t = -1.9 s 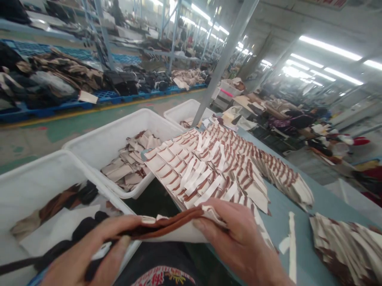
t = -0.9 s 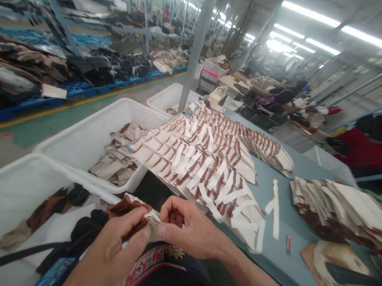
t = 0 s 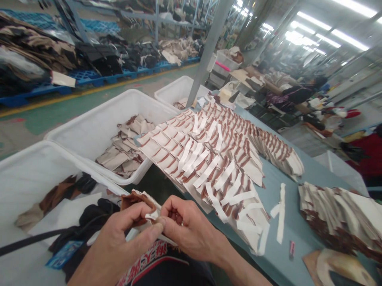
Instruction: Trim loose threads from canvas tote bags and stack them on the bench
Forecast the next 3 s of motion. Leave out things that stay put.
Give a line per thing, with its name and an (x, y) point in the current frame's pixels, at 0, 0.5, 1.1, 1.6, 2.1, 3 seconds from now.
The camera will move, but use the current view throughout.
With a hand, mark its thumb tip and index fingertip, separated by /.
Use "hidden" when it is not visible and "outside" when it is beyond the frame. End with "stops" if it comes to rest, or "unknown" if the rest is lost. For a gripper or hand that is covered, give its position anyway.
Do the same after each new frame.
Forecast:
cream canvas bag with brown lining: (142, 211) (139, 208) (136, 238) (150, 240) (145, 242) (133, 232)
left hand: (155, 218)/(150, 234) (151, 211)/(151, 230) (136, 208)/(134, 247) (142, 237)/(149, 246) (136, 239)/(145, 254) (145, 242)/(153, 256)
right hand: (151, 223)/(164, 225) (148, 224)/(161, 221) (130, 246)/(155, 236) (136, 248)/(160, 234) (149, 256)/(162, 248) (147, 247)/(165, 243)

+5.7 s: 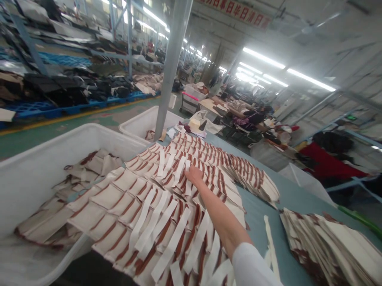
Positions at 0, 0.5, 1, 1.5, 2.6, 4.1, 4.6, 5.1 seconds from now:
white fabric strip: (189, 180) (187, 167) outside hidden hidden hidden hidden hidden
right hand: (184, 171)/(188, 169) (180, 167)/(182, 168) outside unknown

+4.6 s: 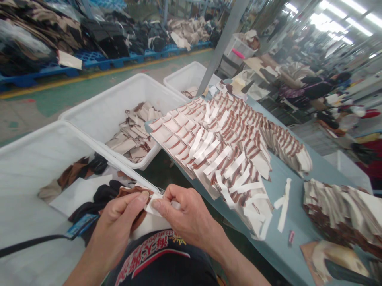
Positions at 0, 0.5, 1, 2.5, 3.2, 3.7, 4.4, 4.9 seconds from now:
cream canvas bag with brown lining: (143, 214) (143, 215) (135, 203) (146, 207) (143, 211) (142, 211) (139, 210) (133, 203)
white fabric strip: (160, 205) (159, 207) (158, 213) (166, 201) (160, 205) (157, 204) (158, 202) (155, 202)
right hand: (149, 202)/(168, 212) (150, 205)/(169, 213) (142, 214)/(164, 213) (155, 196)/(154, 202) (150, 201)/(152, 209) (147, 201)/(150, 208) (148, 195)/(147, 202) (146, 193)/(145, 201)

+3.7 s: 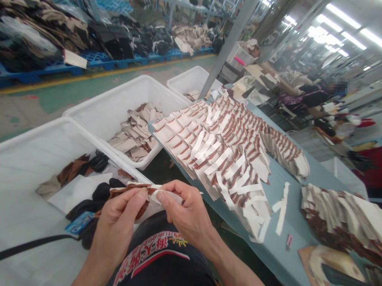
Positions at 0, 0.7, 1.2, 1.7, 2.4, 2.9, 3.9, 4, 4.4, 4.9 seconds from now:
cream canvas bag with brown lining: (148, 203) (146, 203) (140, 196) (136, 195) (137, 195) (142, 192) (151, 196) (152, 196) (160, 202) (155, 207)
white fabric strip: (163, 198) (164, 196) (161, 196) (155, 193) (156, 198) (155, 204) (159, 226) (156, 226) (158, 232) (161, 235)
left hand: (145, 192)/(150, 202) (143, 191)/(147, 199) (151, 193)/(151, 194) (148, 194)/(151, 195) stops
right hand: (155, 193)/(156, 201) (155, 188)/(153, 195) (153, 186)/(151, 195) (156, 186)/(157, 192) (156, 188)/(160, 193) (152, 187)/(158, 192) (146, 202)/(167, 195) (144, 208)/(167, 199) (157, 193)/(165, 210) (155, 212)/(166, 211)

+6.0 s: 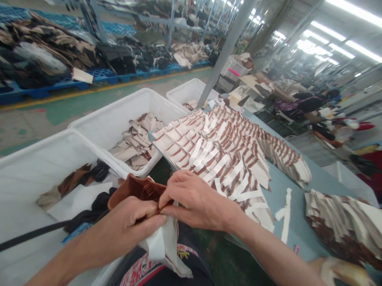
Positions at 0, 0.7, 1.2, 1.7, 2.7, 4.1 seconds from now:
cream canvas bag with brown lining: (150, 218) (165, 227) (173, 232) (197, 195) (160, 236) (156, 228)
right hand: (158, 209)/(160, 210) (169, 201)/(169, 205) (151, 191)/(159, 202) (228, 158)/(212, 162) (156, 252)/(161, 203) (162, 220)/(173, 204)

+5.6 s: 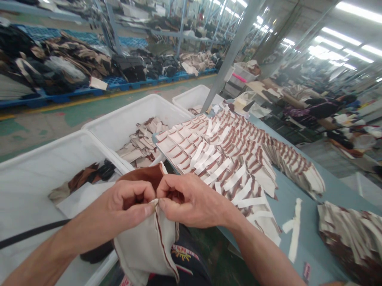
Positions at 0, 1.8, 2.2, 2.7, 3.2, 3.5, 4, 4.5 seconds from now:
cream canvas bag with brown lining: (146, 229) (145, 221) (147, 218) (150, 214) (152, 209) (152, 205) (150, 207) (152, 208)
right hand: (162, 205)/(166, 205) (158, 207)/(162, 207) (162, 207)/(164, 208) (164, 204)/(168, 206) (164, 197)/(168, 193) (152, 202)/(166, 197) (154, 195)/(163, 200) (160, 193)/(165, 199)

